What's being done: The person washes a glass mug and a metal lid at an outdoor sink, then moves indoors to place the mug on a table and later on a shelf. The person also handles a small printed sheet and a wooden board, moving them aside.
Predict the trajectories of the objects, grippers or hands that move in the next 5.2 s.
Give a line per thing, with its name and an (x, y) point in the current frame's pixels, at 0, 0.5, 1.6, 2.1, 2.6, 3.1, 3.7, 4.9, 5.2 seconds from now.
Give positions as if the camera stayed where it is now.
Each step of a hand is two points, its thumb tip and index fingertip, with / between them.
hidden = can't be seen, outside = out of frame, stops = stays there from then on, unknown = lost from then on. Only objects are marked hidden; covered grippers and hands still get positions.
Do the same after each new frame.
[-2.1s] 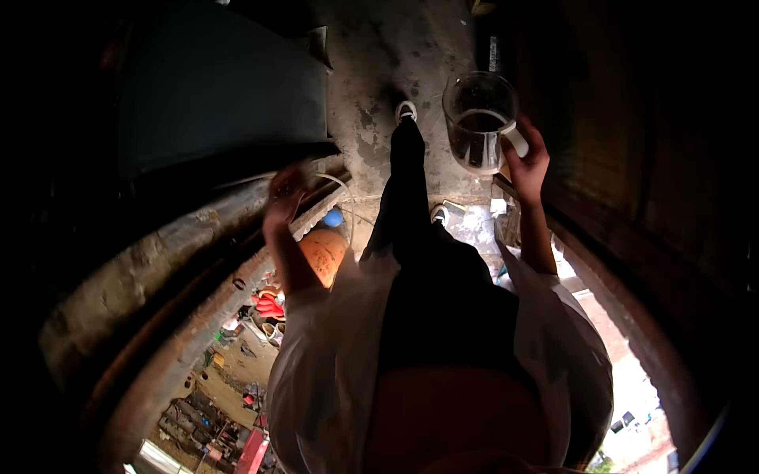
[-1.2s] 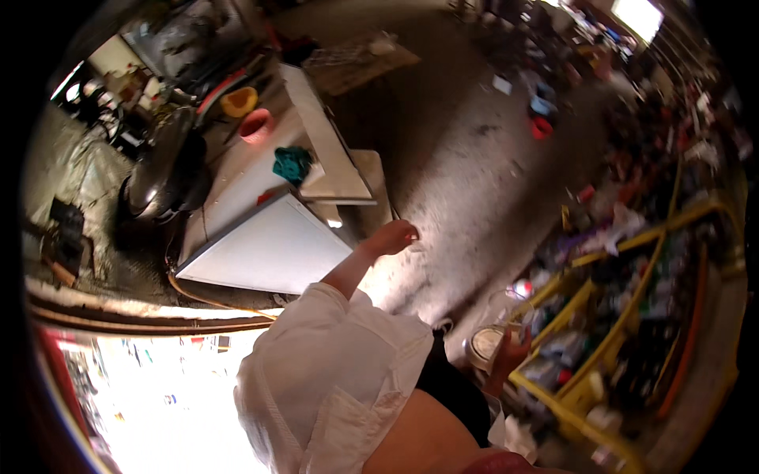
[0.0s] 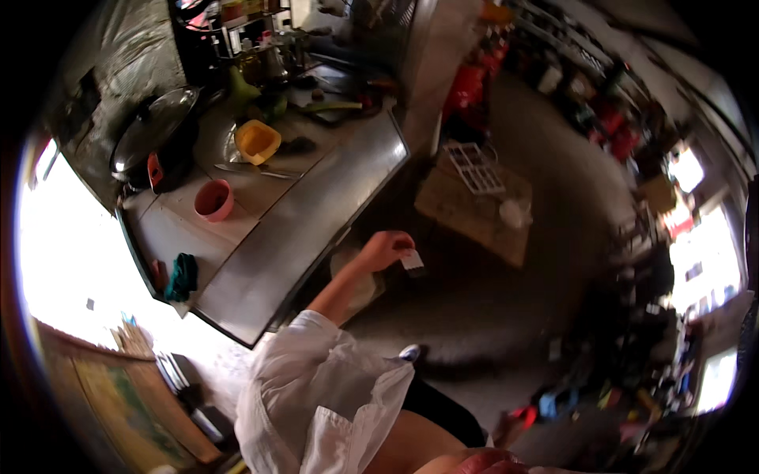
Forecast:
glass mug with cream handle: (503, 429) (564, 275) (556, 187) (557, 194) (555, 221) (574, 224) (548, 258) (548, 231) (540, 228)
metal fork: (412, 260) (417, 33) outside hidden hidden hidden hidden hidden hidden
left hand: (408, 251)/(410, 246) (415, 24)/(415, 21) outside outside outside (506, 136)/(504, 136) (487, 150)/(483, 149) (516, 174)/(505, 172) (515, 170)/(509, 172)
right hand: (509, 415)/(509, 419) (574, 256)/(580, 251) (567, 168)/(570, 166) (568, 176)/(571, 174) (570, 192)/(573, 190) (594, 201)/(595, 205) (566, 225)/(565, 233) (567, 208)/(570, 212) (571, 211)/(574, 216)

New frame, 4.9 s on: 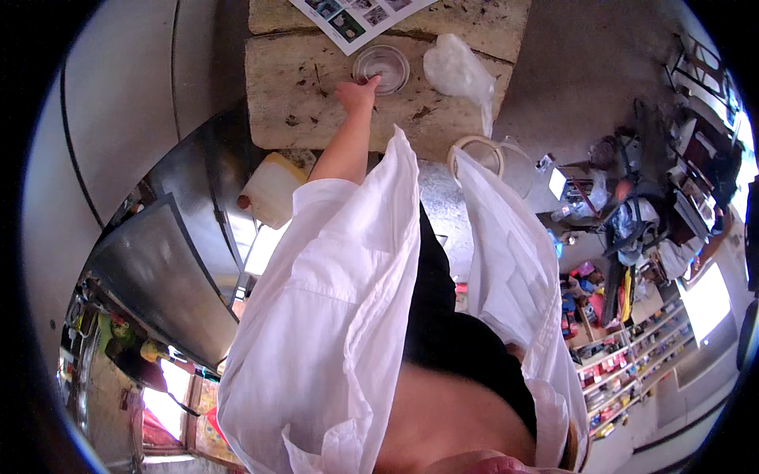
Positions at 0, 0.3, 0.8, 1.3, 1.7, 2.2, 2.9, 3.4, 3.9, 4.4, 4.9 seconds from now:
glass mug with cream handle: (492, 166) (480, 145) (438, 217) (414, 366) hidden hidden hidden hidden hidden hidden hidden
round metal lid: (382, 70) (368, 74) (264, 361) (321, 433) (318, 431) (323, 422) (325, 421) (317, 420) (286, 406) (244, 397) (223, 389)
left hand: (378, 80)/(344, 84) (364, 83)/(349, 89) (274, 339)/(273, 334) (323, 414)/(320, 414) (321, 417)/(321, 416) (327, 408)/(324, 406) (328, 412)/(326, 406) (318, 407)/(317, 403) (290, 399)/(289, 396) (248, 393)/(247, 391) (224, 383)/(222, 380)
right hand: (492, 252)/(505, 246) (494, 269)/(505, 264) (498, 309)/(511, 301) (356, 364)/(356, 358) (291, 406)/(287, 403) (266, 412)/(262, 408) (313, 409)/(311, 407) (314, 409)/(311, 408) (284, 399)/(285, 398) (242, 392)/(242, 390) (221, 382)/(220, 380)

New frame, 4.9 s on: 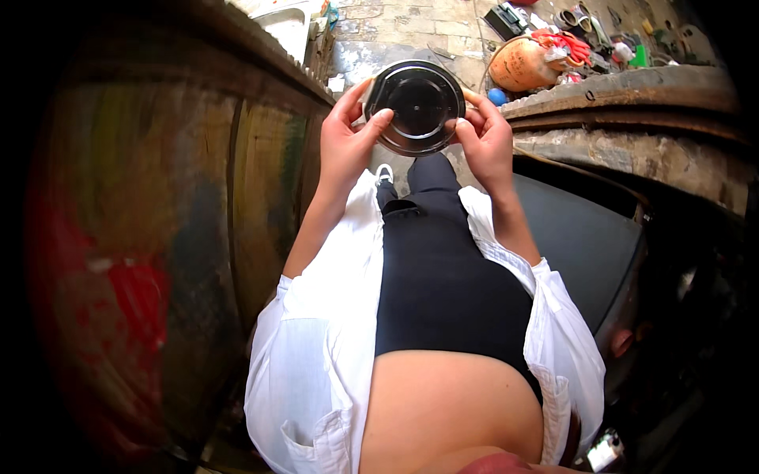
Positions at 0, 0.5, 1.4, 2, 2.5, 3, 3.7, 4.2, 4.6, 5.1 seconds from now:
round metal lid: (414, 108) outside outside (293, 19) (280, 36) (279, 36) (274, 39) (269, 36) (277, 37) (277, 39)
chrome faucet lever: hidden hidden (254, 36) (254, 36) (268, 41) (268, 45) stops
left hand: (390, 113)/(374, 83) outside outside (294, 21)/(292, 28) (283, 36)/(282, 43) stops
right hand: (455, 114)/(453, 103) outside outside (254, 33)/(254, 26) (270, 47)/(266, 46) (271, 47)/(267, 46) (270, 46)/(266, 45) (273, 32)/(266, 33) (268, 37)/(270, 36) (274, 42)/(265, 35)

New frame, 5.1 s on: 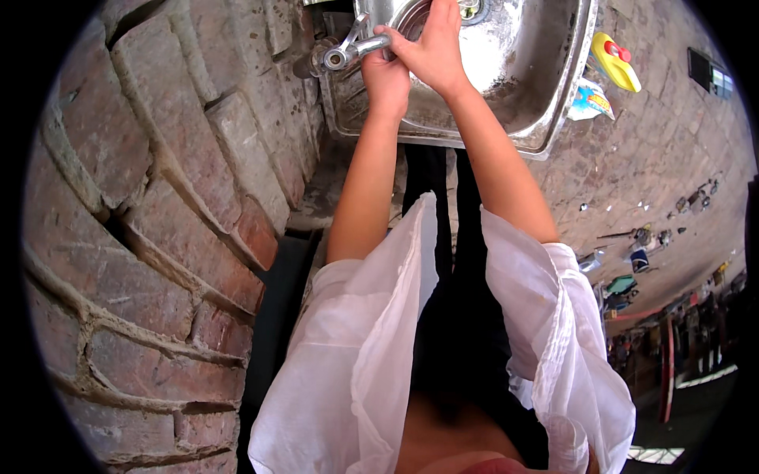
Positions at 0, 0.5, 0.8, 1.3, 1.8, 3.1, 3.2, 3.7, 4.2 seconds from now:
round metal lid: (415, 23) (404, 30) (409, 31) (409, 28) (406, 36) (415, 46) (415, 45) (420, 50) (410, 40)
left hand: (406, 38)/(406, 31) (405, 51)/(398, 40) (402, 44)/(400, 33) (405, 42)/(402, 31) (404, 47)/(402, 37) (412, 52)/(402, 36) (412, 52)/(402, 37) (398, 43)/(395, 28) (406, 53)/(399, 44)
right hand: (387, 29)/outside (402, 23)/outside (398, 35)/outside (398, 22)/outside (401, 20)/outside (406, 25)/(417, 3) (407, 25)/(416, 1) (443, 21)/(439, 9) (405, 32)/outside

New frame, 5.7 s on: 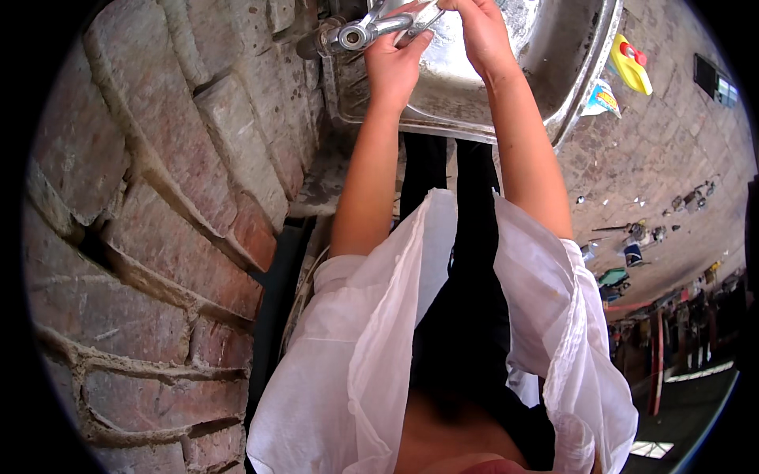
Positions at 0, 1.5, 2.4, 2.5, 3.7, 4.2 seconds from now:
round metal lid: (423, 18) (447, 28) (427, 12) (427, 12) (414, 19) (421, 19)
left hand: (431, 34)/(417, 10) (443, 28)/outside (418, 20)/(413, 5) (416, 23)/(410, 8) (422, 37)/(410, 14) (429, 37)/(417, 14)
right hand: (444, 2)/outside outside (408, 2)/outside (408, 3)/outside outside outside

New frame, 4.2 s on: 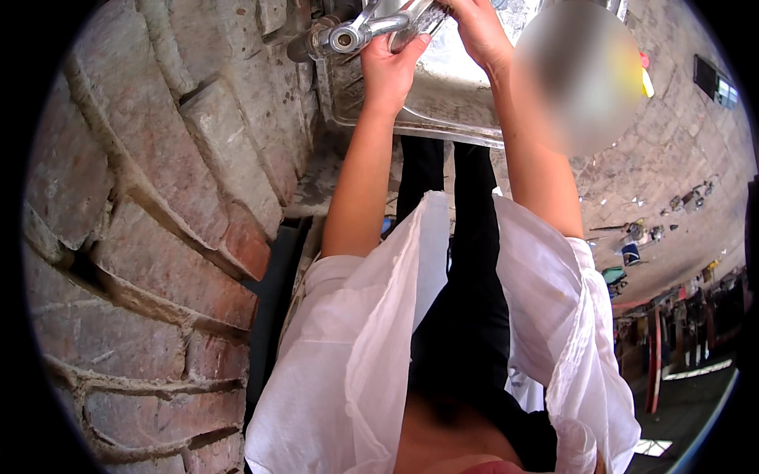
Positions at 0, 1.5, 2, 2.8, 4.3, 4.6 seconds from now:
round metal lid: (421, 19) (421, 19) (450, 24) (431, 18) (450, 8) (486, 11)
chrome faucet lever: (363, 17) (363, 17) (363, 17) (363, 17) (363, 17) (391, 19)
left hand: (429, 37)/(417, 14) (414, 28)/(406, 11) (450, 25)/(447, 2) (385, 5)/outside outside outside
right hand: outside outside (449, 16)/outside outside outside (395, 22)/(402, 7)

